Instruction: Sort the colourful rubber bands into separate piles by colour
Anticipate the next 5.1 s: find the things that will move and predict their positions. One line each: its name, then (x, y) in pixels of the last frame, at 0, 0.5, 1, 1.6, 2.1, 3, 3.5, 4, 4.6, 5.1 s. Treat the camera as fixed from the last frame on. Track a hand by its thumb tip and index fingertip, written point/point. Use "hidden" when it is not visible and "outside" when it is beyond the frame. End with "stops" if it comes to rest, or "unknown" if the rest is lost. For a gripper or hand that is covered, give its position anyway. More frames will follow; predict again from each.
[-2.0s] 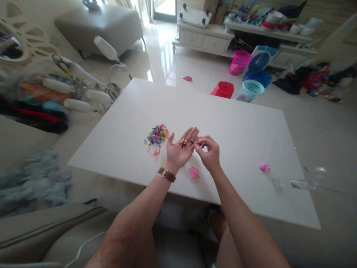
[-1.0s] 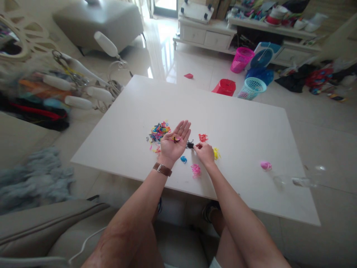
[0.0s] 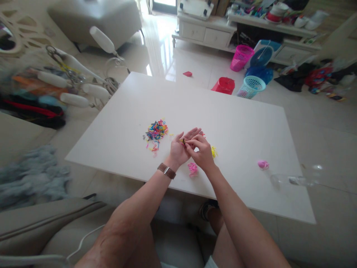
small bunch of mixed rubber bands: (184, 141) (184, 140) (181, 141) (169, 136) (173, 138) (184, 143) (183, 141) (182, 139) (170, 135) (168, 136)
black rubber band: (184, 141) (184, 140) (200, 133) (192, 144) hidden hidden hidden hidden hidden hidden
black rubber band: hidden hidden hidden hidden hidden hidden hidden (193, 139) (191, 143) (183, 142)
left hand: (186, 132)/(196, 125) (187, 133)/(196, 126) (180, 131)/(189, 123) (162, 125)/(174, 117) (166, 125)/(181, 119) (177, 128)/(193, 125) (178, 130)/(191, 125) (178, 130)/(188, 124) (165, 127)/(172, 119) (164, 126)/(172, 118)
right hand: (186, 144)/(184, 144) (186, 143)/(185, 144) (202, 135)/(200, 136) (194, 143)/(193, 146) (199, 135)/(197, 136) (188, 146)/(186, 147) (190, 143)/(189, 143) (194, 140)/(193, 140) (192, 144)/(190, 144) (184, 142)/(183, 142)

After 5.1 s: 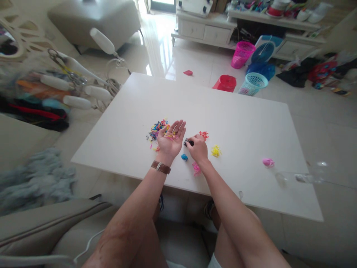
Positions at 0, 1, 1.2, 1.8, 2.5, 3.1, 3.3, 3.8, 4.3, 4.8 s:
small bunch of mixed rubber bands: (172, 136) (191, 139) (196, 138) (184, 129) (186, 132) hidden hidden hidden hidden hidden
yellow rubber band: hidden hidden hidden hidden hidden (208, 132) (220, 139) (216, 148) hidden hidden
left hand: (167, 126)/(176, 118) (193, 135)/(198, 131) (196, 138)/(197, 134) (183, 130)/(181, 128) (186, 132)/(184, 130) (194, 137)/(192, 136) (194, 137)/(191, 136) (194, 137)/(192, 136) (196, 139)/(199, 139) (194, 141)/(199, 140)
right hand: (187, 141)/(186, 141) (199, 138)/(197, 140) (202, 137)/(201, 138) (200, 139)/(199, 140) (194, 135)/(194, 136) (210, 134)/(209, 133) (220, 139)/(219, 139) (218, 147)/(216, 146) (202, 141)/(200, 139) (200, 143)/(199, 145)

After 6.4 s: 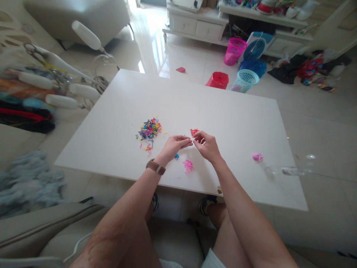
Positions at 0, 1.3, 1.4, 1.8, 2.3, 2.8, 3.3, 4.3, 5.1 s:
small bunch of mixed rubber bands: hidden hidden hidden hidden hidden (174, 141) (182, 143) hidden (178, 143)
pink rubber band: hidden (195, 140) (195, 139) (193, 140) (191, 141) (187, 162) hidden hidden hidden
yellow rubber band: hidden hidden hidden hidden hidden hidden (185, 143) (192, 140) (209, 142)
left hand: (193, 139)/(191, 141) (190, 138)/(187, 140) (192, 138)/(188, 141) (192, 138)/(189, 141) (191, 138)/(189, 140) (174, 130)/(183, 129) (181, 132)/(193, 132) (191, 139)/(189, 141) (180, 133)/(186, 131)
right hand: (194, 141)/(193, 139) (197, 140)/(200, 136) (196, 140)/(199, 137) (195, 140)/(198, 137) (192, 141)/(194, 139) (190, 163)/(188, 164) (187, 143)/(185, 141) (194, 140)/(193, 139) (210, 142)/(208, 141)

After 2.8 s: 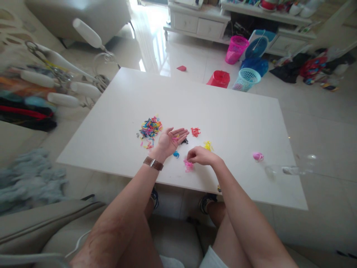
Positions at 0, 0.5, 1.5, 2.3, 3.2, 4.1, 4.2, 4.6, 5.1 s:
small bunch of mixed rubber bands: (175, 139) (182, 141) hidden (179, 141) (186, 143) hidden hidden hidden hidden
yellow rubber band: hidden (185, 141) (193, 139) (209, 140) hidden hidden hidden hidden hidden
pink rubber band: hidden hidden hidden hidden hidden (195, 138) (195, 138) (202, 135) (189, 156)
left hand: (175, 129)/(184, 127) (182, 131)/(193, 131) (192, 138)/(190, 140) (181, 132)/(187, 130) (187, 136)/(192, 135) (195, 140)/(195, 138) (195, 140)/(194, 138) (196, 144)/(195, 142) (181, 138)/(184, 132)
right hand: (191, 161)/(188, 163) (188, 141)/(185, 139) (195, 139)/(193, 138) (211, 141)/(209, 139) (189, 142)/(188, 144) (194, 136)/(195, 137) (195, 135)/(196, 137) (201, 132)/(203, 134) (192, 155)/(189, 156)

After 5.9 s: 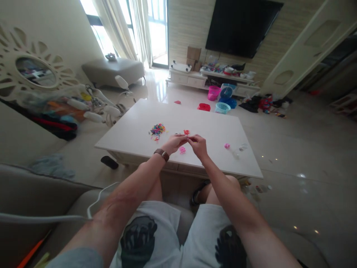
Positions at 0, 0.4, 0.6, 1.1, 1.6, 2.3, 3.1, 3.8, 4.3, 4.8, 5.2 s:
pink rubber band: hidden (191, 140) (193, 144) (193, 142) (184, 148) hidden hidden hidden hidden hidden hidden
red rubber band: hidden hidden hidden hidden hidden hidden hidden (157, 138) (173, 139) (185, 130) hidden
left hand: (189, 136)/(187, 136) (194, 140)/(189, 141) (194, 141)/(188, 142) (193, 140)/(190, 142) (151, 130)/(151, 129) (156, 143)/(155, 143) (156, 141)/(157, 141) (157, 139)/(157, 140) (172, 140)/(173, 140) (186, 132)/(185, 130) (163, 125)/(163, 124)
right hand: (187, 138)/(187, 139) (193, 141)/(192, 144) (196, 143)/(194, 146) (193, 143)/(193, 145) (183, 148)/(184, 150) (192, 152)/(192, 153) (190, 151)/(189, 150) (182, 149)/(181, 149) stops

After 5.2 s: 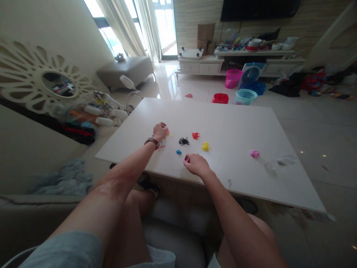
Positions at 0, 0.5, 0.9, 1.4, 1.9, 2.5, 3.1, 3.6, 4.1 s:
handful of colourful rubber bands: hidden hidden (160, 140) (148, 136) (149, 137) (179, 144) (188, 157) (185, 147) (172, 143)
black rubber band: hidden hidden hidden hidden hidden hidden hidden (191, 145) (185, 139)
left hand: (167, 128)/(167, 127) (163, 147)/(162, 143) (160, 144)/(159, 145) (150, 136)/(148, 134) (147, 134)/(145, 135) (181, 141)/(175, 145) (192, 154)/(187, 158) (189, 143)/(184, 150) (174, 138)/(172, 138)
right hand: (185, 162)/(185, 162) (186, 163)/(187, 164) (188, 164)/(187, 165) (188, 166)/(187, 166) (189, 169)/(187, 168) (190, 147)/(190, 150) (188, 153)/(189, 153) (192, 141)/(195, 145) (186, 138)/(185, 139)

